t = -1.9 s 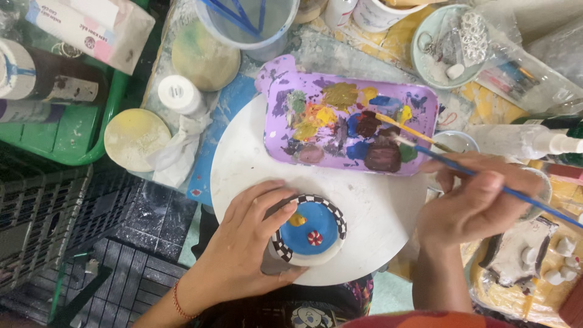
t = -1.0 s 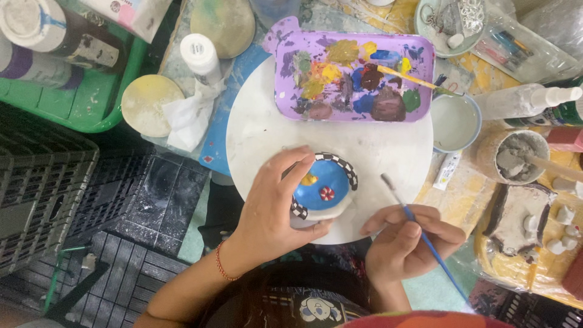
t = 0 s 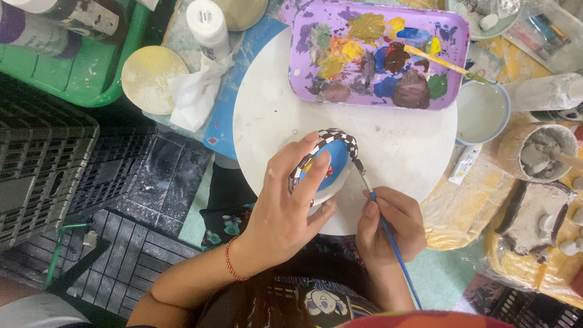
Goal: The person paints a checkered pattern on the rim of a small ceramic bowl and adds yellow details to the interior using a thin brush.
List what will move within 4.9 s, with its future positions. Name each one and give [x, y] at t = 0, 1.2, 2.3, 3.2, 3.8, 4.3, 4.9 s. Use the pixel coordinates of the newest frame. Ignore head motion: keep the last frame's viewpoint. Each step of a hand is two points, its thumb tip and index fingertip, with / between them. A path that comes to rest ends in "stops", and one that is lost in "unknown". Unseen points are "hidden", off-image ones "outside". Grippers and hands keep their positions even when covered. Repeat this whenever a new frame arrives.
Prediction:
small ceramic bowl with checkered rim and blue interior: [324, 167] [325, 172] [331, 195] [328, 195] stops
blue-handled paintbrush: [388, 232] [447, 251] [388, 280] [383, 276] [379, 277] [376, 275] [381, 271]
left hand: [331, 199]/[324, 155] [338, 214]/[295, 131] [345, 236]/[314, 162] [348, 233]/[306, 163] stops
right hand: [371, 199]/[377, 200] [447, 246]/[447, 231] [407, 283]/[424, 261] [400, 277]/[394, 256] [388, 279]/[405, 271] [377, 267]/[406, 268] [403, 278]/[404, 261]

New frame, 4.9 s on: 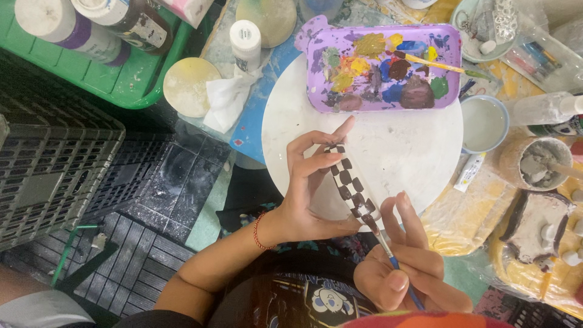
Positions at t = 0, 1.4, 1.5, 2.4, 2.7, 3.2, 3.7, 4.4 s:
small ceramic bowl with checkered rim and blue interior: [350, 186] [361, 177] [361, 178] stops
blue-handled paintbrush: [395, 264] [425, 255] [427, 253] [405, 239] [404, 238] [402, 237] [402, 237] [411, 239]
left hand: [368, 225]/[338, 155] [380, 203]/[338, 145] [381, 206]/[343, 148] [363, 204]/[368, 174] [361, 202]/[370, 177] [367, 201]/[375, 177] stops
right hand: [418, 267]/[415, 257] [426, 237]/[439, 236] [428, 237]/[440, 234] [394, 206]/[402, 207] [391, 202]/[394, 203] [387, 202]/[396, 203] [386, 202]/[399, 203] [393, 206]/[414, 212]

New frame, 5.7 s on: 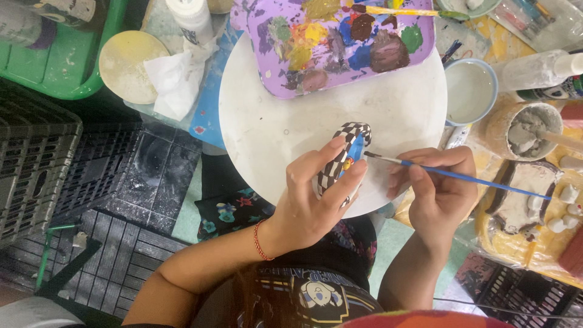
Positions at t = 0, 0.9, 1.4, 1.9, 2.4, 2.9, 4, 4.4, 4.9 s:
blue-handled paintbrush: [457, 176] [454, 173] [416, 218] [389, 229] stops
right hand: [417, 165]/[428, 166] [413, 160]/[425, 157] [400, 198]/[417, 193] [373, 192]/[386, 193] [373, 188]/[378, 188] [373, 190]/[378, 190] [371, 189]/[382, 191] [373, 191]/[386, 194] [371, 194]/[388, 197]

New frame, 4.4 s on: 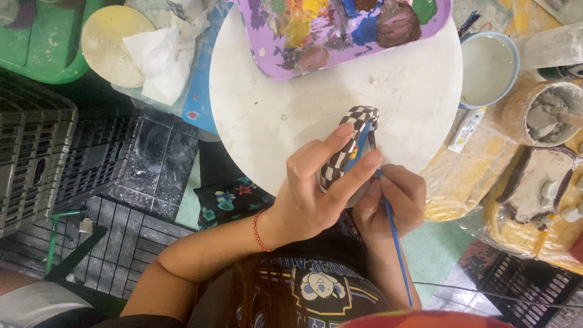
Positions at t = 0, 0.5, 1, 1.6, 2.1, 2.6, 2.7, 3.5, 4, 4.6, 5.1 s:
small ceramic bowl with checkered rim and blue interior: [351, 150] [350, 150] [352, 150] [352, 150] [352, 149] [326, 141] [324, 139] [322, 164] [312, 176] [313, 172] [316, 173]
blue-handled paintbrush: [391, 219] [392, 221] [393, 220] [394, 219] [402, 223] [436, 214] [433, 216] [421, 247] [401, 264] [391, 254] [390, 252]
left hand: [353, 165]/[373, 158] [355, 163]/[372, 159] [357, 165]/[376, 155] [355, 163]/[371, 156] [351, 162]/[369, 156] [342, 169]/[316, 123] [339, 169]/[302, 111] [342, 214]/[251, 119] [346, 211]/[242, 137] [349, 209]/[250, 138] [350, 211]/[253, 139]
right hand: [377, 179]/[392, 183] [375, 183]/[394, 186] [376, 181]/[392, 184] [378, 181]/[398, 185] [383, 188]/[406, 191] [422, 192]/[437, 186] [422, 194]/[434, 187] [423, 243]/[438, 235] [415, 265]/[427, 249] [393, 248]/[417, 242] [392, 248]/[415, 244]

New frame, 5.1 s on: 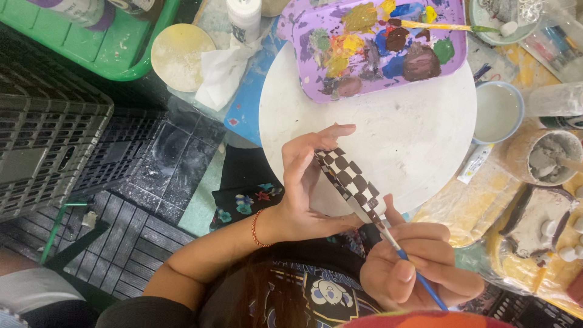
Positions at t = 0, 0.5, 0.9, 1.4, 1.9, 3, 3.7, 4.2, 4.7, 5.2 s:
small ceramic bowl with checkered rim and blue interior: [351, 184] [350, 184] [350, 183] [351, 183] [362, 168] [346, 182] [346, 182] [347, 180] [353, 182] [349, 192]
blue-handled paintbrush: [409, 261] [408, 261] [407, 260] [418, 266] [446, 248] [414, 259] [410, 258] [412, 259] [430, 269] [408, 272]
left hand: [373, 223]/[310, 148] [372, 220]/[310, 150] [372, 222]/[312, 150] [372, 224]/[311, 150] [376, 200]/[336, 140] [362, 222]/[281, 145] [362, 222]/[284, 148] [359, 227]/[282, 145] [364, 224]/[297, 147] [368, 233]/[293, 178]
right hand: [414, 257]/[432, 257] [414, 253]/[431, 255] [417, 252]/[433, 254] [431, 257]/[437, 256] [438, 219]/[445, 220] [423, 262]/[436, 252] [414, 252]/[421, 237] [413, 250]/[431, 251] [440, 256]/[444, 257] [432, 272]/[433, 260]

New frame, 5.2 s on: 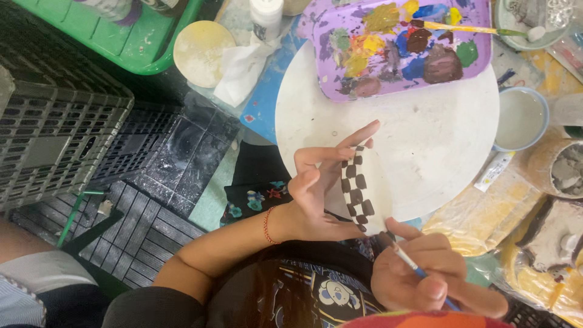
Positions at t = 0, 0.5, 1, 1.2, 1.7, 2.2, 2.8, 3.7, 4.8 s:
blue-handled paintbrush: [422, 273] [404, 268] [400, 265] [400, 266] [400, 265] [402, 264] [437, 275] [409, 271] [419, 267]
left hand: [382, 233]/[312, 171] [385, 227]/[318, 177] [387, 223]/[321, 178] [388, 224]/[322, 179] [386, 222]/[322, 179] [386, 224]/[323, 179] [385, 223]/[323, 176] [390, 219]/[331, 184] [389, 220]/[331, 182]
right hand: [448, 274]/[448, 263] [417, 278]/[413, 256] [401, 267]/[409, 260] [395, 262]/[405, 259] [395, 256]/[405, 259] [404, 258]/[413, 260] [444, 262]/[454, 254] [418, 275]/[410, 260] [438, 279]/[469, 264]

